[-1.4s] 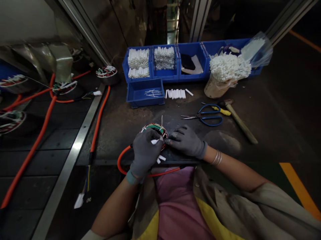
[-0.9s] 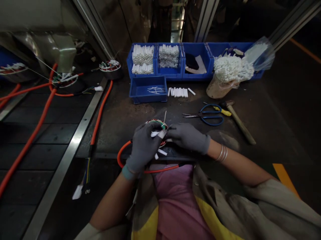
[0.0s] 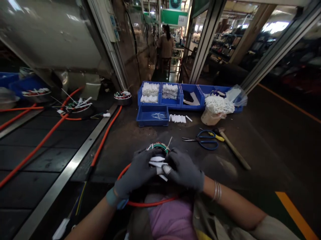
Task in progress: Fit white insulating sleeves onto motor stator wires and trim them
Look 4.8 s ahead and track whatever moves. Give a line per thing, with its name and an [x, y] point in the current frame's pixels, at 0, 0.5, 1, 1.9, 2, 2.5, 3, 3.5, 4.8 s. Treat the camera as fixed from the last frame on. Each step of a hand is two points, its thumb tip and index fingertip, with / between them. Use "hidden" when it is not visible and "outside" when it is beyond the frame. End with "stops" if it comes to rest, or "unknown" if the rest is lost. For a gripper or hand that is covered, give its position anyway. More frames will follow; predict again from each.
left hand: [163, 167]/[164, 153] [163, 165]/[164, 159] [164, 175]/[166, 159] [163, 165]/[159, 166] [164, 165]/[161, 164] [159, 166]/[160, 161] [155, 169]/[159, 161] [159, 168]/[160, 164] [159, 167]/[161, 167]
right hand: [164, 168]/[166, 166] [168, 163]/[166, 160] [169, 161]/[167, 161] [168, 161]/[168, 156] [168, 161]/[168, 157] [168, 163]/[163, 160] [164, 165]/[163, 165] [165, 166]/[164, 166] [174, 166]/[168, 159]

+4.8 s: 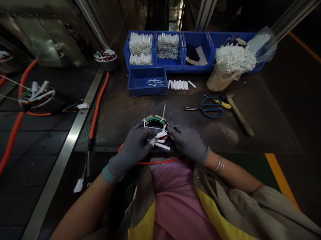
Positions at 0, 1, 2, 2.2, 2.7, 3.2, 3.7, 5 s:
white cable tie: hidden hidden hidden [206, 99] [174, 146] [170, 138] hidden [165, 132]
left hand: [155, 138]/[157, 137] [160, 138]/[156, 141] [160, 131]/[156, 132] [160, 132]/[156, 132] [160, 133]/[155, 132] [160, 132]/[156, 131] [161, 132]/[159, 119] [162, 133]/[157, 134]
right hand: [172, 135]/[166, 129] [165, 135]/[163, 129] [234, 71]/[233, 67] [222, 96]/[225, 94] [185, 171]/[185, 166] [175, 150]/[175, 146] [172, 133]/[167, 129] [170, 121]/[168, 119]

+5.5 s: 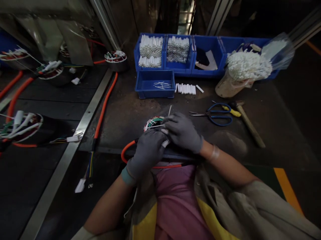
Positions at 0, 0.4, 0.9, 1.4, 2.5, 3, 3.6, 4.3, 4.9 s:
motor stator with orange cable: [157, 131] [159, 130] [164, 126] [161, 127] [161, 129] [161, 128] [157, 128] [158, 128] [159, 125]
white cable tie: [157, 126] [162, 124] [167, 118] [166, 120] hidden hidden hidden [160, 118] [161, 116]
white cable tie: hidden hidden hidden [186, 144] [173, 137] [172, 135] [165, 130] [157, 124] [159, 121]
left hand: [167, 139]/[166, 141] [162, 139]/[162, 132] [163, 132]/[164, 123] [160, 135]/[166, 127] [160, 138]/[165, 122] [159, 140]/[170, 130] [160, 137]/[162, 137] [155, 137]/[156, 134] [155, 137]/[162, 132]
right hand: [163, 132]/[161, 133] [212, 90]/[210, 89] [262, 85]/[261, 84] [204, 149]/[199, 146] [174, 139]/[171, 135] [173, 138]/[170, 135] [162, 132]/[163, 132] [258, 88]/[256, 86] [269, 80]/[270, 76]

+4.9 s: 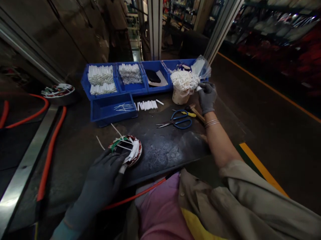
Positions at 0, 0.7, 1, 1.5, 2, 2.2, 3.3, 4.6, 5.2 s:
white cable tie: hidden [140, 176] [133, 175] [132, 177] [133, 178] [134, 179] hidden [126, 164] [122, 158]
left hand: [124, 166]/[130, 158] [130, 170]/[130, 152] [128, 169]/[130, 151] [129, 168]/[131, 154] [128, 169]/[130, 151] [131, 168]/[131, 150] [125, 173]/[121, 143] [124, 174]/[127, 157] [129, 168]/[130, 161]
right hand: [200, 88]/[200, 86] [160, 187]/[152, 190] [151, 186]/[143, 185] [151, 192]/[143, 192] [151, 195]/[143, 195] [152, 195]/[142, 196] [130, 173]/[129, 171] [129, 166]/[126, 161] [126, 157]/[124, 158]

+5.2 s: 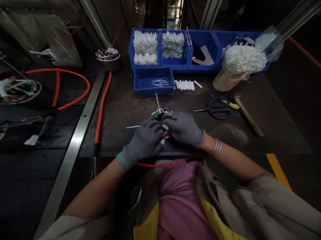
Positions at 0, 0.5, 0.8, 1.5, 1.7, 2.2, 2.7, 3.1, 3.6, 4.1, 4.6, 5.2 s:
white cable tie: [161, 128] [157, 123] [161, 124] [162, 124] [162, 124] [163, 121] [163, 122] [163, 124] hidden hidden hidden [163, 124]
white cable tie: hidden hidden hidden [188, 148] [187, 147] [184, 147] [177, 139] [177, 130] [174, 129] [174, 129] [174, 129] [172, 126]
left hand: [165, 138]/[165, 133] [159, 138]/[162, 133] [166, 143]/[165, 130] [170, 139]/[170, 127] [170, 138]/[170, 127] [170, 126]/[166, 132] [170, 128]/[171, 129] [167, 130]/[169, 119] [167, 131]/[173, 130] [167, 132]/[172, 130] [166, 131]/[173, 129] [165, 131]/[171, 126]
right hand: [164, 127]/[162, 128] [236, 69]/[238, 65] [241, 64]/[243, 62] [210, 167]/[204, 166] [207, 165]/[202, 165] [200, 163]/[196, 163] [183, 143]/[179, 142] [178, 134]/[178, 130] [176, 135]/[176, 133] [173, 133]/[173, 132] [176, 136]/[177, 134] [172, 132]/[171, 130]

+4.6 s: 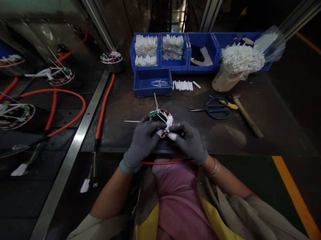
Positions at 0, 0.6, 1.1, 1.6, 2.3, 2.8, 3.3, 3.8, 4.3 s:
motor stator with orange cable: [160, 123] [160, 124] [159, 125] [160, 124] [164, 122] [164, 124] [163, 124] [162, 125] [167, 125]
wooden-handled hammer: [246, 115] [246, 115] [246, 115] [246, 115] [244, 112] [232, 115] [210, 120] [186, 120] [251, 105]
white cable tie: [167, 127] [165, 124] [163, 121] hidden hidden hidden hidden hidden hidden
left hand: [160, 130]/[166, 128] [159, 130]/[165, 124] [163, 129]/[166, 129] [164, 132]/[165, 135] [167, 120]/[165, 125] [167, 119]/[166, 124] unknown
right hand: [169, 134]/[170, 132] [166, 131]/[165, 128] [169, 127]/[165, 125] [163, 124]/[162, 126] [244, 113]/[244, 107] unknown

